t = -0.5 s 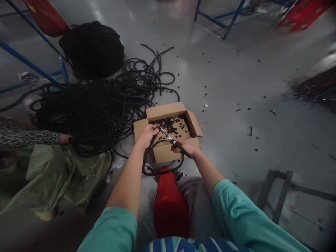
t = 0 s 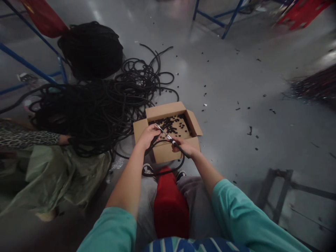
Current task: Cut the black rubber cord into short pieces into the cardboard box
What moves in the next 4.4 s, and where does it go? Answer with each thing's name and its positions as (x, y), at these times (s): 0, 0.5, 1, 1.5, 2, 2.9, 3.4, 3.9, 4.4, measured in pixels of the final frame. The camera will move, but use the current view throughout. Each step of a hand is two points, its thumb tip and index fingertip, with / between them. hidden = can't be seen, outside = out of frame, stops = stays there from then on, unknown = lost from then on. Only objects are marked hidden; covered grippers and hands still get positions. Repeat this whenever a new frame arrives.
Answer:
left hand: (163, 131)/(160, 130) (163, 131)/(159, 132) (161, 132)/(158, 134) (162, 137)/(161, 135) (160, 136)/(160, 136) (163, 137)/(162, 135) (161, 135)/(160, 135) (163, 135)/(162, 135) (163, 132)/(159, 137)

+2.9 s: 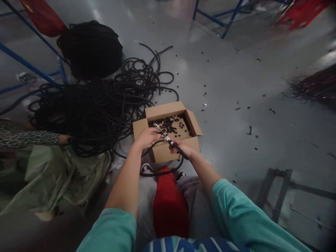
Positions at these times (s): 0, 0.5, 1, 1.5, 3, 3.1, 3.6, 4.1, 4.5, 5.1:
left hand: (162, 137)/(162, 135) (160, 135)/(160, 135) (162, 134)/(161, 135) (162, 131)/(159, 137) (163, 130)/(161, 137) (163, 130)/(161, 136) (159, 128)/(157, 129) (163, 131)/(160, 133) (161, 131)/(158, 133) (162, 135)/(160, 133)

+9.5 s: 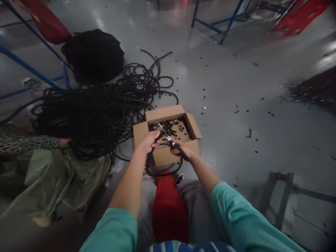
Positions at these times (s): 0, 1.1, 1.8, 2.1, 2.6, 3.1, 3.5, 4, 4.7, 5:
black-handled scissors: (169, 139) (172, 136) (168, 133) (162, 136) (158, 139) stops
left hand: (163, 130)/(163, 137) (161, 130)/(162, 130) (156, 129)/(154, 128) (149, 128)/(150, 126) (147, 131)/(146, 130) (151, 133)/(151, 133) (151, 133)/(152, 131) stops
right hand: (172, 153)/(166, 143) (173, 148)/(169, 138) (165, 143)/(164, 137) (160, 146)/(158, 138) (157, 150)/(154, 141) (160, 151)/(155, 142) (160, 150)/(157, 139) stops

